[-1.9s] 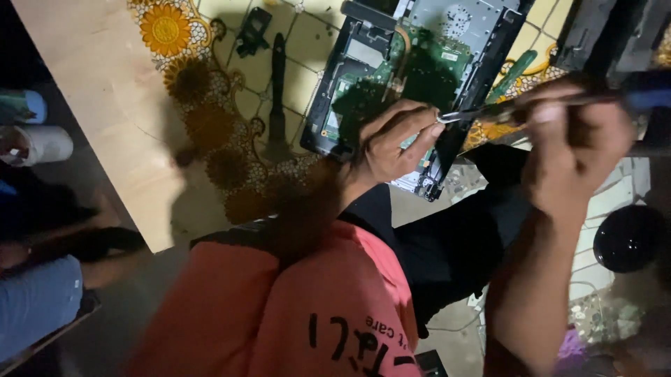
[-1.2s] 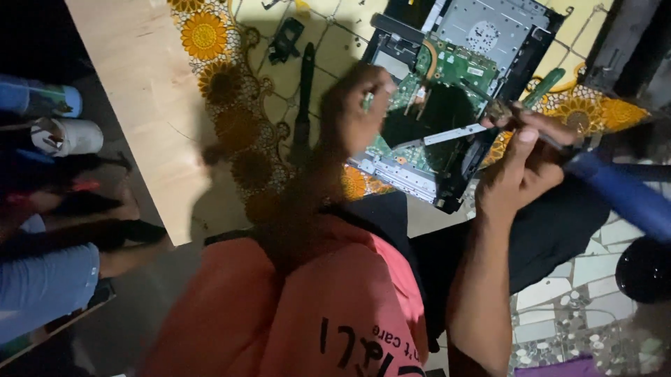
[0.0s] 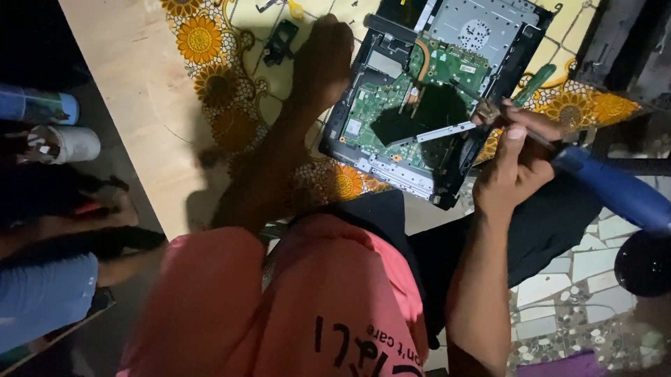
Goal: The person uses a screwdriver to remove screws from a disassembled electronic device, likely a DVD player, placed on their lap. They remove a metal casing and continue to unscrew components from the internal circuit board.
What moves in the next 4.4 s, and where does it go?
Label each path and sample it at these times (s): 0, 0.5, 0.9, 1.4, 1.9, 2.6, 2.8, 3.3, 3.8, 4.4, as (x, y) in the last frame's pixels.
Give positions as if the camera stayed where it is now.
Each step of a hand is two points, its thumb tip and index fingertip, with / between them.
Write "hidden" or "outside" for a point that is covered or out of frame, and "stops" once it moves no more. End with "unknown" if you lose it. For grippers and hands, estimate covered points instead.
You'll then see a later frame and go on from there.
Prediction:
blue-handled screwdriver: (562, 155) (564, 149) (544, 148) (515, 152) (512, 153) (521, 160) stops
silver metal hinge bracket: (438, 133) (438, 133) (437, 126) (431, 123) (431, 121) (433, 127) (433, 128) (435, 127) stops
left hand: (334, 65)/(340, 50) (419, 78)/(429, 73) (440, 59)/(452, 52) (442, 51)/(450, 48) (441, 54)/(449, 51) (363, 87)/(367, 79) (381, 75)/(384, 77) (447, 55)/(456, 45) (436, 65)/(454, 52) (433, 82)/(436, 31)
right hand: (518, 128)/(514, 117) (521, 125)/(514, 113) (499, 116)/(501, 104) (482, 122)/(479, 103) (481, 123)/(475, 104) (487, 127)/(482, 111) stops

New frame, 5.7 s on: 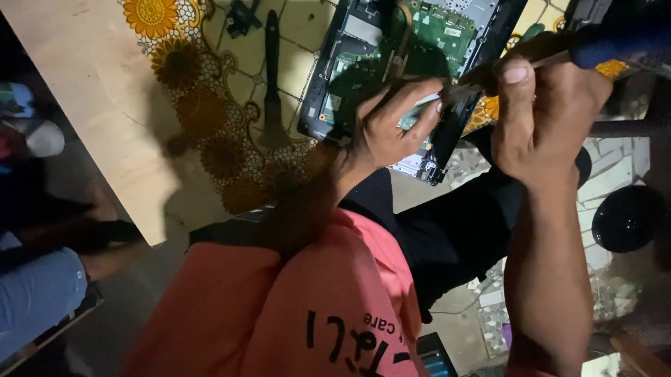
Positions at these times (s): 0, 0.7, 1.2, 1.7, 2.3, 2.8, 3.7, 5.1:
blue-handled screwdriver: (579, 54) (587, 46) (560, 50) (551, 45) (543, 39) (533, 69) (535, 74) (550, 70)
left hand: (435, 99)/(440, 86) (441, 102)/(438, 83) (437, 104)/(439, 87) (438, 103)/(440, 90) (440, 107)/(438, 99) (431, 104)/(434, 102) (430, 107)/(432, 107) (446, 115)/(440, 99)
right hand: (518, 66)/(528, 100) (514, 57)/(509, 90) (484, 64)/(497, 93) (485, 69)/(477, 84) (488, 69)/(480, 80) (467, 83)/(528, 138) (468, 88)/(491, 97) (477, 75)/(506, 102)

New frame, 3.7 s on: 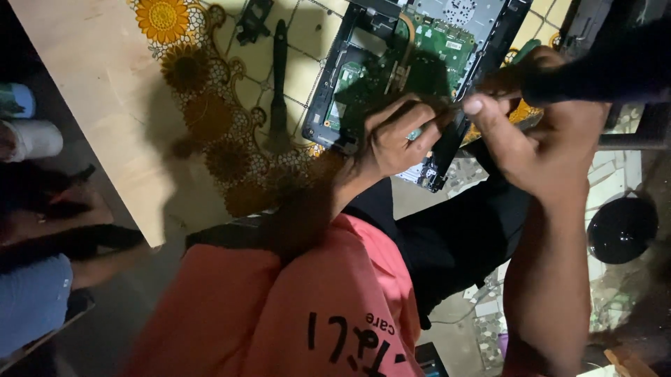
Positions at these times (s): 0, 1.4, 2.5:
blue-handled screwdriver: (535, 88) (549, 84) (552, 100)
silver metal hinge bracket: hidden (428, 120) (429, 101)
left hand: (433, 117)/(436, 117) (449, 124)/(443, 109) (434, 103)/(433, 84)
right hand: (472, 99)/(493, 108) (480, 88)/(507, 113) (487, 102)/(488, 113)

